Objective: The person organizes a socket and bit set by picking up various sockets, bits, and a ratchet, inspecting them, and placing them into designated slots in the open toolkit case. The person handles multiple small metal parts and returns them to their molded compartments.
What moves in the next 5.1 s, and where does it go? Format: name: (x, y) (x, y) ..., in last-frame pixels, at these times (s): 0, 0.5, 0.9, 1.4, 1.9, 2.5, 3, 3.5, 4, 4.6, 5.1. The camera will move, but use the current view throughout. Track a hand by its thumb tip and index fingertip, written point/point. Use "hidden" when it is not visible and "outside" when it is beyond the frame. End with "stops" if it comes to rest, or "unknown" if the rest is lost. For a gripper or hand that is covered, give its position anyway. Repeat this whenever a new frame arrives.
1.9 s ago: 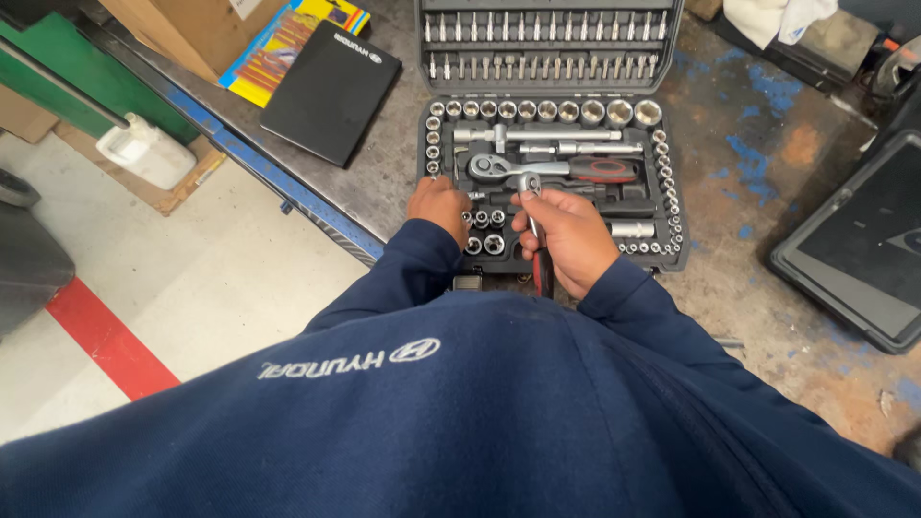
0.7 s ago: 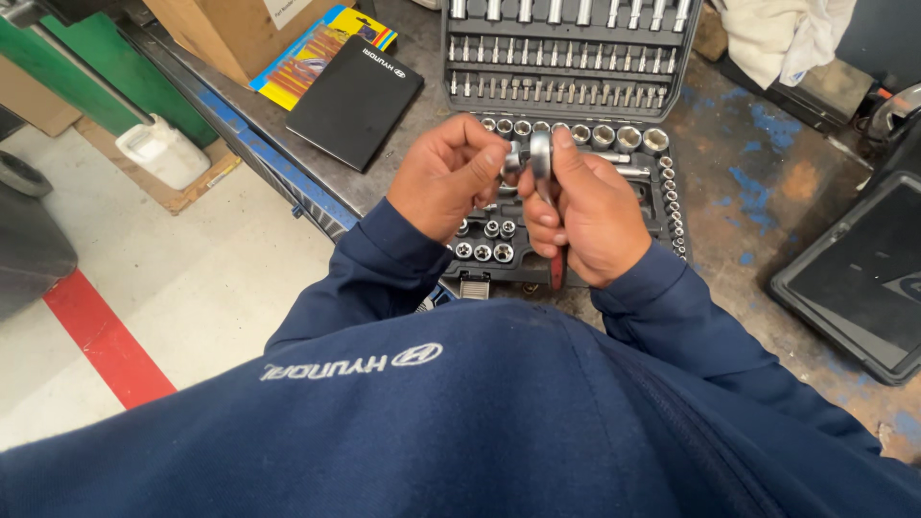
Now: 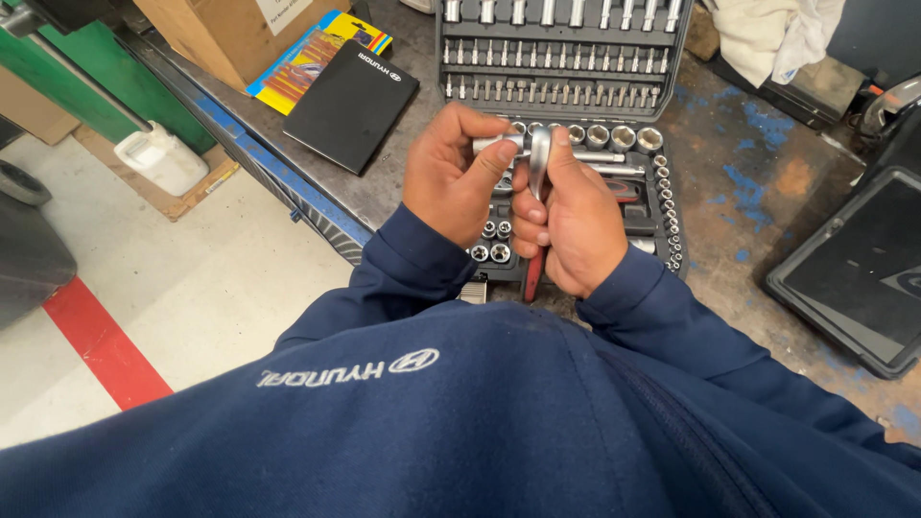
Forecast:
small ratchet with red and black handle: (537, 213) (526, 228) (532, 218) (535, 225) (568, 225) (561, 233) (577, 212) (549, 212) (548, 208) (551, 216) (571, 192)
chrome socket: (495, 145) (501, 161) (500, 168) (519, 158) (455, 164) (474, 214) hidden hidden hidden hidden (468, 232)
left hand: (513, 146)/(504, 137) (504, 128)/(500, 147) (487, 118)/(495, 156) (500, 111)/(497, 138) (444, 139)/(466, 154) (470, 221)/(472, 210) (465, 232)/(473, 218) (467, 233)/(479, 225) (474, 222)/(479, 219) (487, 212)/(501, 199) (461, 201)/(464, 198)
right hand: (569, 131)/(523, 186) (548, 145)/(510, 206) (547, 146)/(519, 206) (564, 137)/(525, 200) (573, 140)/(551, 178) (540, 183)/(545, 204) (542, 220)/(542, 207) (528, 212)/(521, 198) (595, 186)/(596, 174) (585, 218)/(583, 200) (617, 185)/(609, 192)

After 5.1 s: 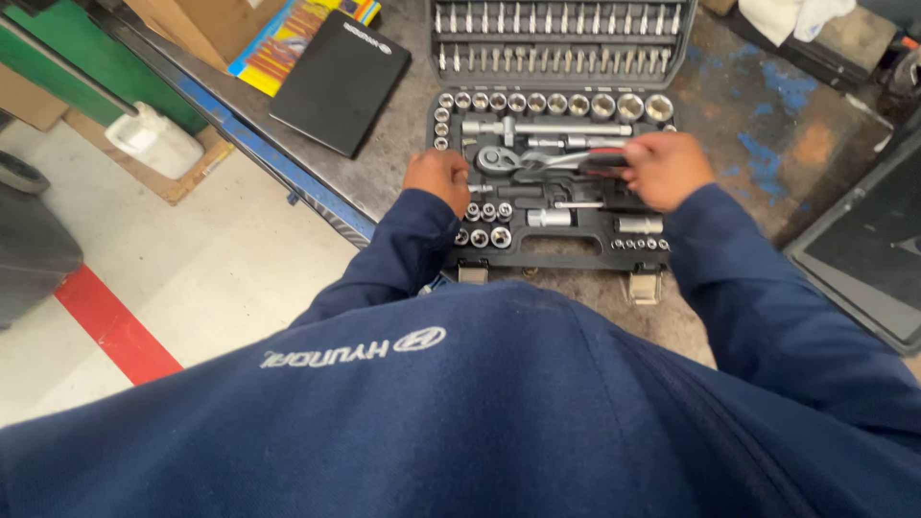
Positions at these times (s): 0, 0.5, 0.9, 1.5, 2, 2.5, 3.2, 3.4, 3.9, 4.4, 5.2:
small ratchet with red and black handle: (578, 160) (605, 158) (598, 186) stops
left hand: (461, 176)/(464, 173) (457, 174)/(460, 170) (455, 184)/(461, 182) (469, 199)/(472, 193) (542, 215)/(537, 183) (546, 221)/(529, 200) (546, 221)/(528, 200) (544, 221)/(529, 199) (539, 225)/(528, 199) stops
right hand: (628, 150)/(619, 158) (653, 159)/(648, 150) (636, 192)/(632, 175) (579, 196)/(572, 188) (576, 201)/(574, 188) (577, 201)/(575, 186) (574, 204)/(574, 188) stops

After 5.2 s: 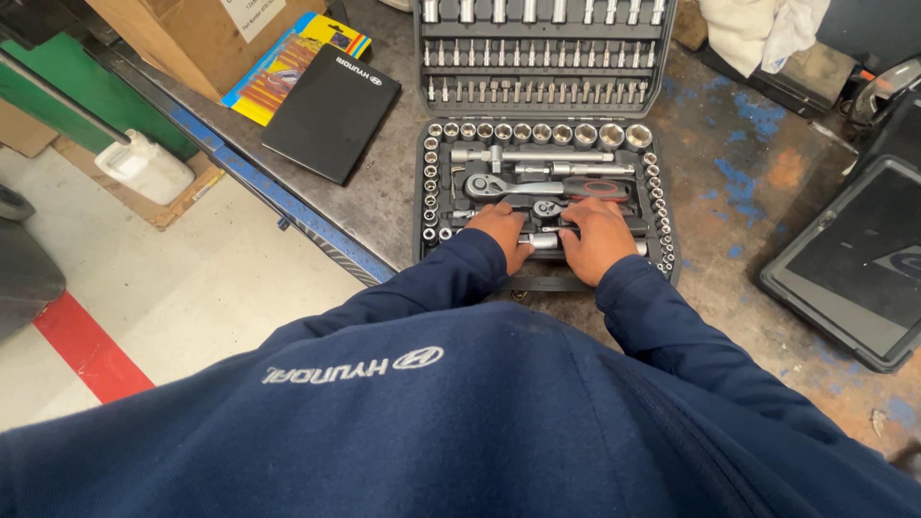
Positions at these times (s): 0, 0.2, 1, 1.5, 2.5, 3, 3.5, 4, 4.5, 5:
black-handled socket driver: (587, 229) (587, 229) hidden hidden (539, 207) (575, 234) (574, 223) (572, 230) stops
left hand: (530, 248)/(521, 221) (529, 249)/(519, 223) (527, 255)/(517, 232) (529, 253)/(517, 231) (535, 206)/(526, 196) (524, 211)/(528, 204) (526, 225)/(522, 226) (530, 231)/(531, 232) (545, 229)/(535, 222) (533, 218)/(535, 212)
right hand: (563, 234)/(565, 216) (564, 234)/(564, 217) (563, 234)/(551, 227) (566, 240)/(554, 223) (551, 242)/(561, 202) (615, 247)/(601, 237) (616, 234)/(615, 216) (615, 237)/(615, 218) (598, 228)/(610, 223) (596, 231)/(609, 227)

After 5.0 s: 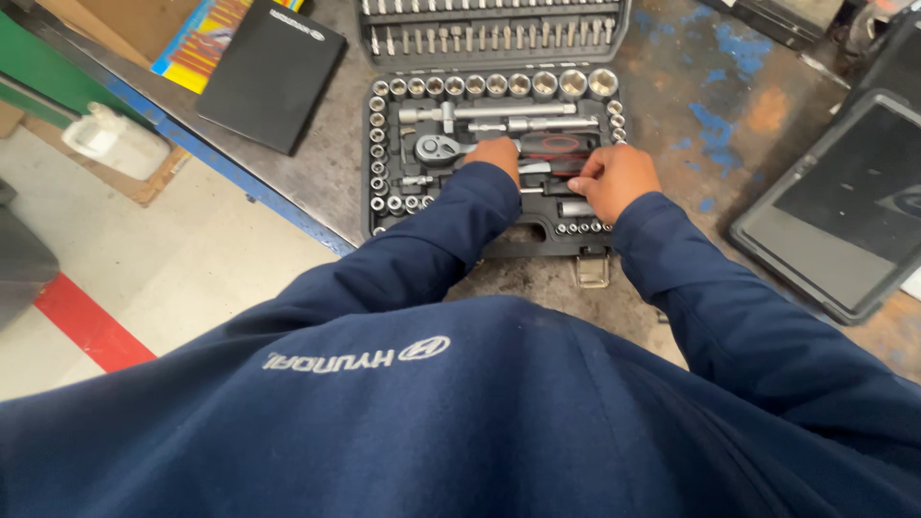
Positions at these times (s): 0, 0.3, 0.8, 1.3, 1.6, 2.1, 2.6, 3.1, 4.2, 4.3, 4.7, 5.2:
left hand: (507, 172)/(510, 165) (507, 176)/(513, 162) (532, 225)/(526, 218) (521, 227)/(517, 220) (481, 224)/(479, 218) (456, 219)/(453, 213) (459, 193)/(457, 183) (468, 139)/(465, 134) (447, 150)/(446, 146) (444, 148)/(444, 145) (424, 142)/(425, 132) (432, 133)/(428, 121)
right hand: (573, 184)/(587, 180) (577, 188)/(588, 182) (599, 206)/(595, 189) (597, 216)/(593, 200) (590, 219)/(585, 205) (576, 204)/(576, 185) (519, 143)/(505, 126) (525, 89)/(521, 77) (538, 91)/(531, 86) (541, 98)/(535, 91) (507, 121)/(506, 105) (531, 172)/(529, 157)

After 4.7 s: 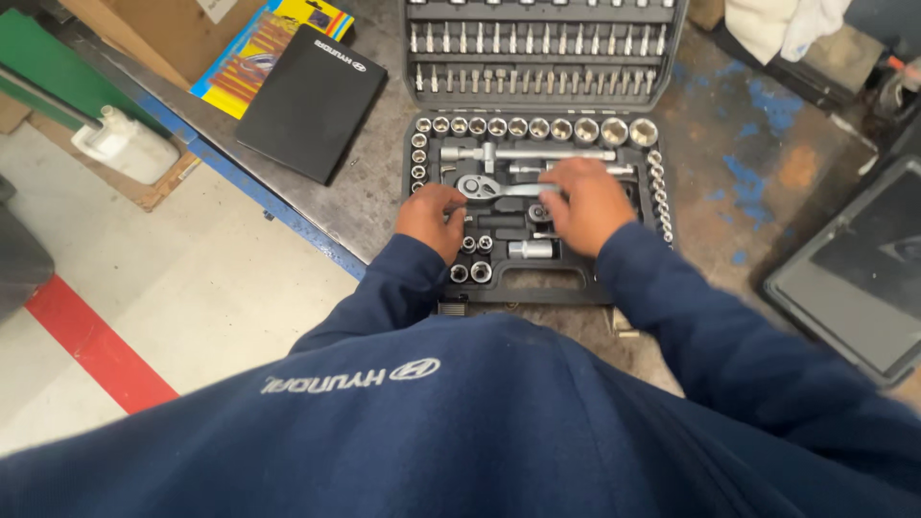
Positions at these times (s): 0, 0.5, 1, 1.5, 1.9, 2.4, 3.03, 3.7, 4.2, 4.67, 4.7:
left hand: (460, 208)/(462, 198) (469, 199)/(466, 189) (490, 220)/(486, 202) (476, 187)/(478, 180) (454, 154)/(457, 137) (456, 139)/(462, 130) (456, 140)/(458, 128) (452, 144)/(454, 134) (475, 140)/(475, 110) (452, 239)/(415, 190) (454, 247)/(417, 196)
right hand: (545, 193)/(545, 178) (571, 246)/(569, 231) (563, 237)/(562, 215) (563, 190)/(562, 175) (511, 149)/(505, 136) (488, 151)/(488, 124) (490, 154)/(500, 134) (496, 144)/(491, 130) (498, 151)/(489, 128) (622, 239)/(648, 203) (624, 246)/(653, 209)

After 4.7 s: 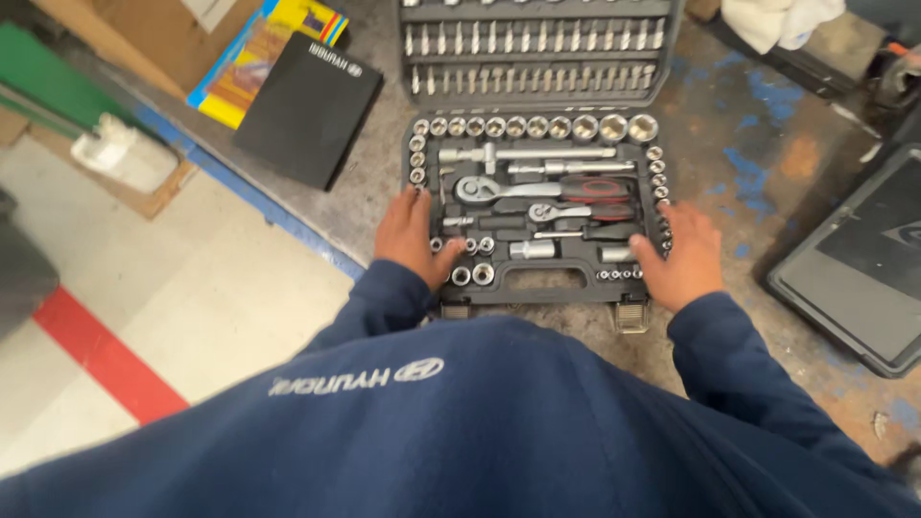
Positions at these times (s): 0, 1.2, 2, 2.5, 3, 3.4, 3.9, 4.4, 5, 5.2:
small chrome bit socket: (442, 39) (442, 39) (442, 39) (442, 39) (442, 39) (442, 39) (442, 39) (458, 7) outside outside
left hand: (460, 240)/(424, 189) (484, 247)/(450, 206) (428, 43)/(419, 25) outside outside outside outside outside outside outside
right hand: (632, 238)/(660, 201) (628, 254)/(662, 230) (538, 72)/(547, 53) outside outside outside outside outside outside outside

